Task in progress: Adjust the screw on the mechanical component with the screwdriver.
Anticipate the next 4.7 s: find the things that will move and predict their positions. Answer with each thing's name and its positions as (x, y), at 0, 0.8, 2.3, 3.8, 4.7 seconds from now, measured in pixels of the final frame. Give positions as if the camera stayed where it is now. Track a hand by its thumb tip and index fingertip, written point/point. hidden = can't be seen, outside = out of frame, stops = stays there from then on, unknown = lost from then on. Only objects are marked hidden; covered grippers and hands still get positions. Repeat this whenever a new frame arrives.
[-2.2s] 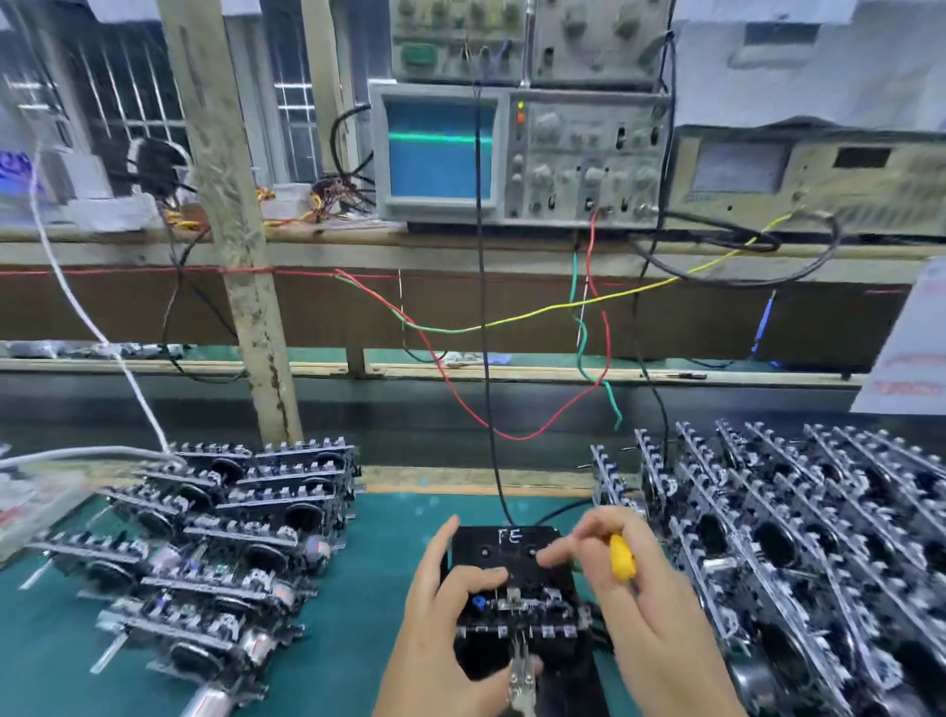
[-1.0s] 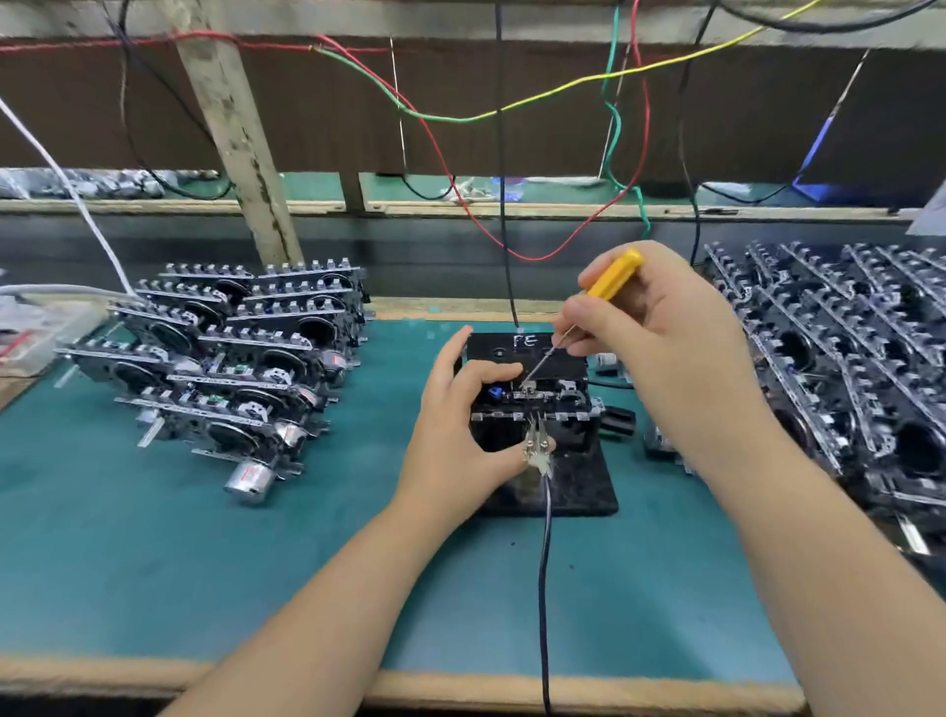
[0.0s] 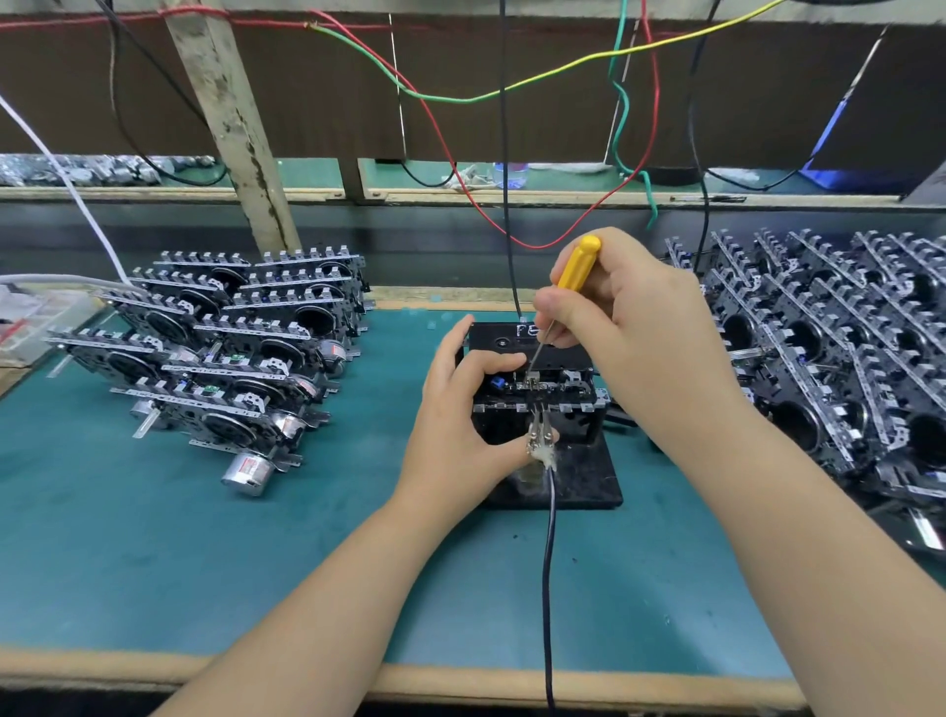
yellow-handled screwdriver: (573, 275) (557, 262) (603, 356) (614, 378) (614, 379)
black test cassette marked FE: (517, 343) (517, 343) (531, 342) (538, 352) (539, 350)
left hand: (546, 436)/(533, 368) (544, 439)/(532, 371) (554, 449)/(531, 368) (561, 456)/(530, 365) (559, 455)/(530, 367)
right hand: (547, 292)/(558, 293) (532, 276)/(535, 243) (580, 348)/(562, 347) (571, 415)/(579, 350) (570, 412)/(578, 350)

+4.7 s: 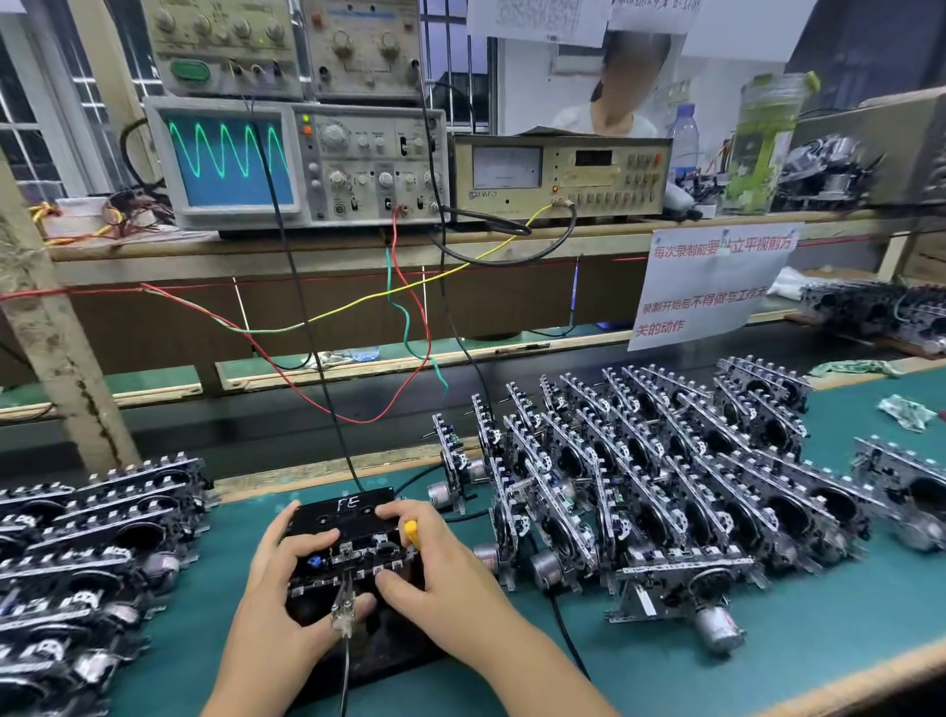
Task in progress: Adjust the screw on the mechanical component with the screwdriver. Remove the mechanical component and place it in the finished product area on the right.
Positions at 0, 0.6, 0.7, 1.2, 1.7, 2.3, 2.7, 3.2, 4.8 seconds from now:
yellow-handled screwdriver: (412, 532) (413, 532) (412, 533) (413, 532) (412, 531) (371, 547) (417, 444) (771, 339) (626, 398)
black test cassette marked FE: (346, 522) (346, 523) (345, 523) (347, 523) (359, 517) (250, 569) (252, 601) stops
metal cassette deck mechanism: (352, 569) (351, 569) (349, 569) (351, 568) (358, 564) (344, 545) (376, 478) (746, 409) (850, 469)
metal test probe with black cable: (344, 612) (343, 612) (344, 613) (344, 613) (355, 687) stops
left hand: (372, 617)/(344, 538) (385, 617)/(348, 539) (377, 614)/(349, 539) (376, 619)/(346, 539) (367, 539)/(358, 513) (256, 584)/(253, 567) (326, 492)/(306, 455) (742, 371)/(749, 373) (613, 381)/(626, 386)
right hand: (379, 573)/(379, 515) (378, 574)/(380, 514) (378, 573)/(379, 513) (377, 573)/(379, 514) (381, 575)/(389, 488) (389, 566)/(373, 543) (374, 489)/(408, 464) (710, 380)/(756, 364) (609, 406)/(630, 420)

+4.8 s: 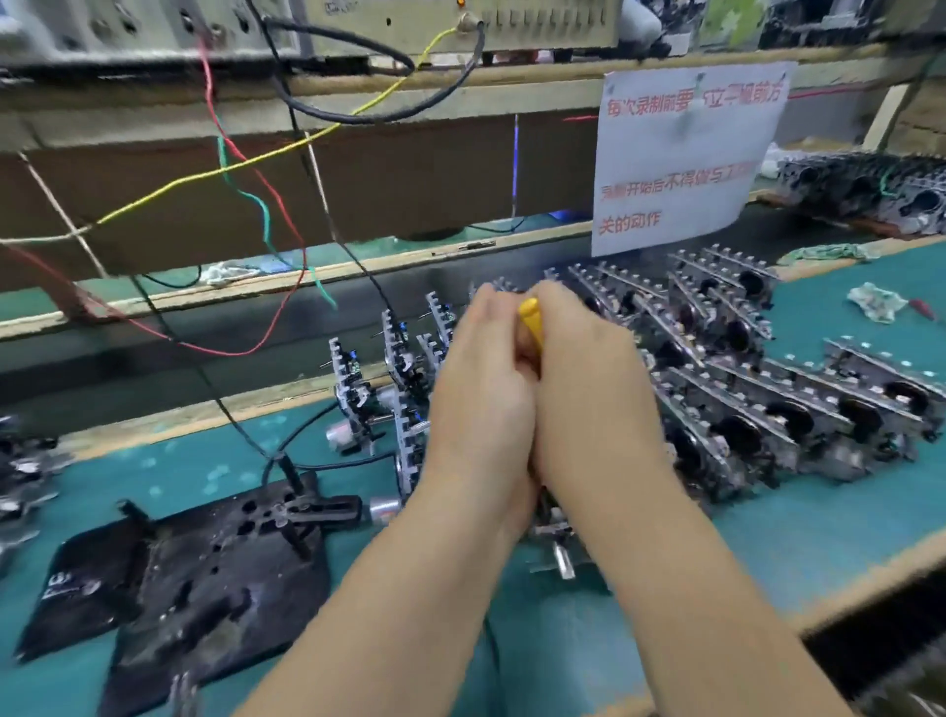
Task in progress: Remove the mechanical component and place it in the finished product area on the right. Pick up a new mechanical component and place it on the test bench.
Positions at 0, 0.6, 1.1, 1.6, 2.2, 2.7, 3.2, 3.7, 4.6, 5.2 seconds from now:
yellow-handled screwdriver: (531, 318) outside outside (10, 548) (171, 468) (232, 436) (244, 433) (253, 440) (223, 442) (248, 469)
black test cassette marked FE: (86, 584) (86, 584) (86, 584) (86, 584) (86, 584) (86, 584) (88, 577) (99, 558) (177, 499) (166, 500)
metal cassette deck mechanism: hidden outside outside outside (139, 545) (186, 522) (182, 526) (178, 529) (192, 541) (201, 537)
left hand: (516, 292)/(540, 297) outside unknown
right hand: (511, 328)/(530, 352) outside outside outside/(44, 542) (207, 566)/(183, 499) (248, 574)/(237, 458) (253, 566)/(250, 455) (254, 569)/(253, 467) (207, 503)/(199, 466) (225, 489)/(226, 493)

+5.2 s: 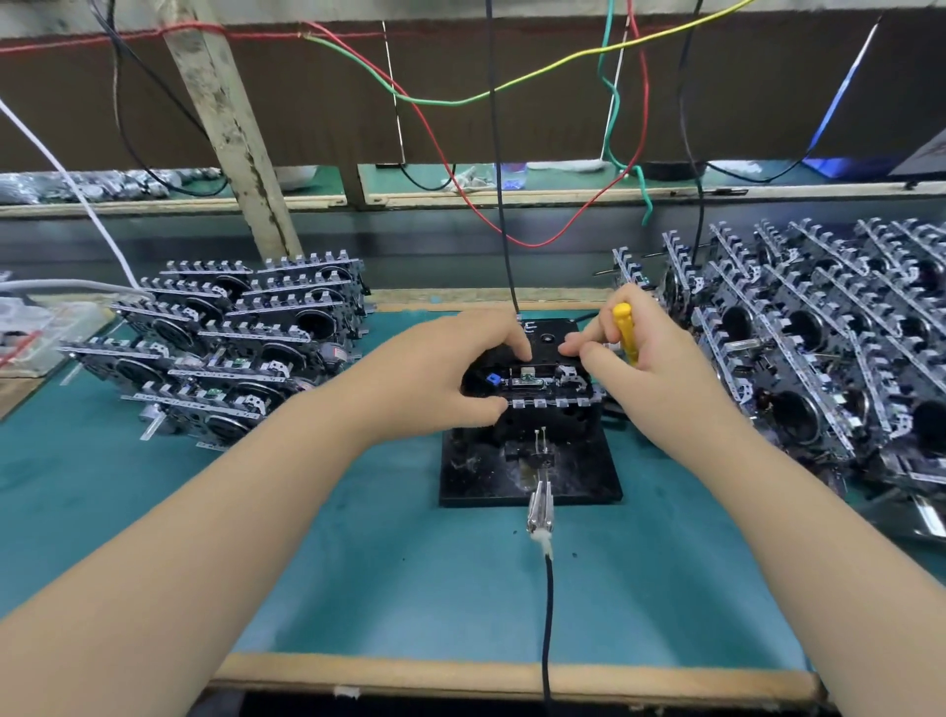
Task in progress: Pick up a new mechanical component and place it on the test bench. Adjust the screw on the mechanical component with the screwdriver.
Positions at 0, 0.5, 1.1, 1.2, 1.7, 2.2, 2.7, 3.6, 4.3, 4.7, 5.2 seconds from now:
yellow-handled screwdriver: (627, 331) (633, 343) (660, 389) (660, 389) (602, 262) (569, 275) (569, 276) (550, 273) (535, 258) (508, 265) (527, 271)
black test cassette marked FE: (538, 342) (518, 347) (524, 297) (525, 299) (518, 327) (503, 339) (500, 338) (500, 338) (505, 337) (500, 299) (532, 298)
metal cassette deck mechanism: (541, 384) (533, 388) (534, 392) (535, 392) (534, 383) (534, 389) (534, 388) (533, 389) (533, 391) (523, 398) (533, 393)
metal test probe with black cable: (541, 513) (536, 432) stops
left hand: (501, 399)/(526, 354) (544, 443)/(528, 368) (552, 432)/(531, 352) (557, 434)/(529, 351) (541, 429)/(530, 356) (539, 432)/(528, 360) (541, 434)/(526, 360) (543, 435)/(529, 360) (544, 435)/(531, 364) (555, 428)/(526, 360) (553, 433)/(531, 359)
right hand: (588, 346)/(612, 345) (594, 362)/(619, 353) (613, 404)/(612, 375) (623, 406)/(620, 383) (563, 293)/(589, 262) (542, 296)/(558, 275) (541, 300)/(559, 277) (521, 297)/(544, 260) (508, 279)/(509, 226) (486, 283)/(475, 239) (517, 271)/(505, 250)

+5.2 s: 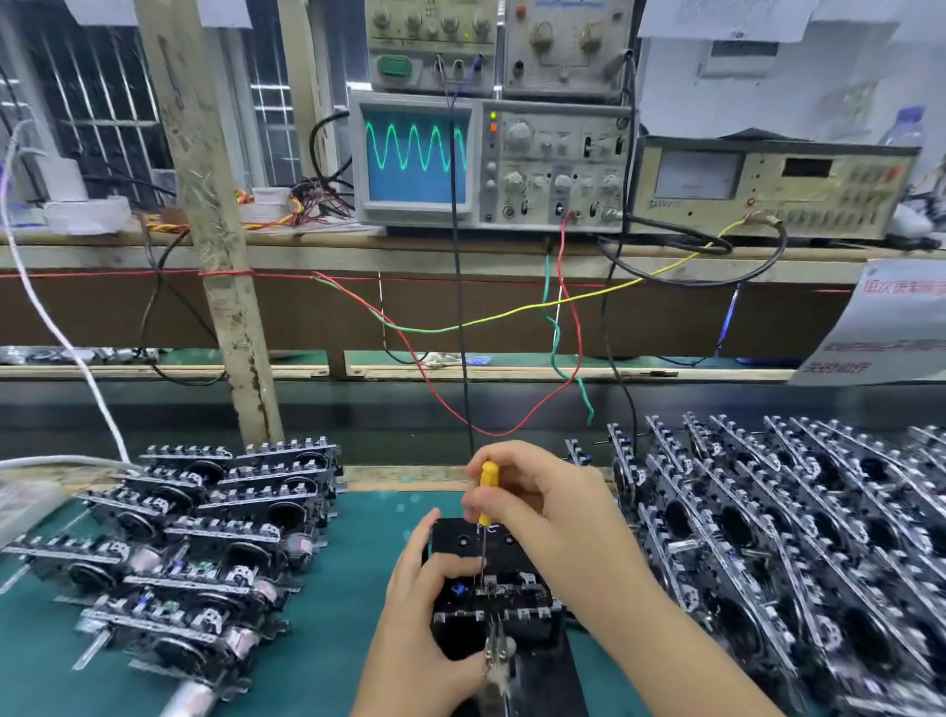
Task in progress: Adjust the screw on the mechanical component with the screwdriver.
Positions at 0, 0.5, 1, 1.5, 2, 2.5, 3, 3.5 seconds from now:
yellow-handled screwdriver: (486, 495) (552, 546) (569, 564) (571, 566) (567, 565) (569, 566) (571, 566) (579, 572)
metal test probe with black cable: (500, 655) (494, 654) (489, 653) (489, 653) (494, 655) (485, 650) (492, 655) outside
left hand: (516, 650)/(493, 568) (511, 663)/(494, 571) (510, 660)/(498, 573) (508, 655)/(494, 572) (523, 679)/(498, 575) (512, 661)/(497, 573) (510, 670)/(489, 563) (484, 594)/(493, 572)
right hand: (478, 492)/(468, 478) (523, 556)/(524, 542) (529, 626)/(533, 555) (529, 629)/(534, 554) (521, 634)/(535, 554) (523, 627)/(540, 557) (524, 621)/(538, 552) (521, 612)/(535, 549)

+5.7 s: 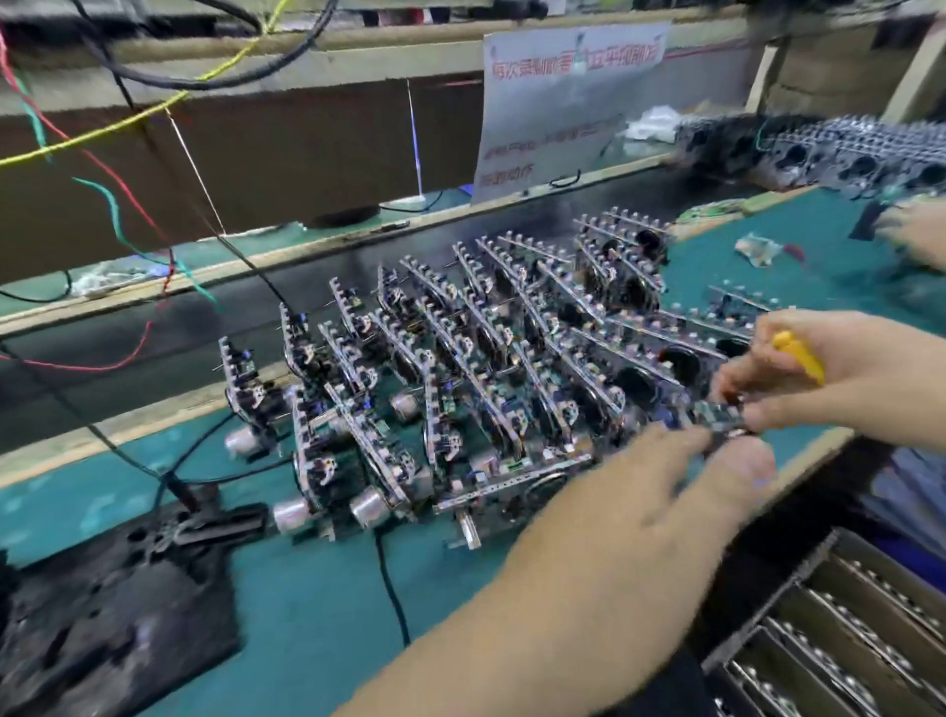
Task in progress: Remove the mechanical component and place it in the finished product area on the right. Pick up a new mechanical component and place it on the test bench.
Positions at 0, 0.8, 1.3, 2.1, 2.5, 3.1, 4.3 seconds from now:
yellow-handled screwdriver: (800, 356) (748, 393) (124, 540) outside outside (15, 469) (130, 462)
metal cassette deck mechanism: (709, 429) (661, 441) hidden hidden hidden hidden hidden
metal cassette deck mechanism: outside outside outside outside outside outside (50, 565)
left hand: (769, 445)/(738, 402) (688, 607)/(623, 481) (33, 597)/(122, 532) outside outside outside outside
right hand: (733, 402)/(777, 369) (678, 405)/(700, 388) (66, 594)/(63, 570) outside outside (53, 609)/(34, 489) (169, 574)/(125, 484)

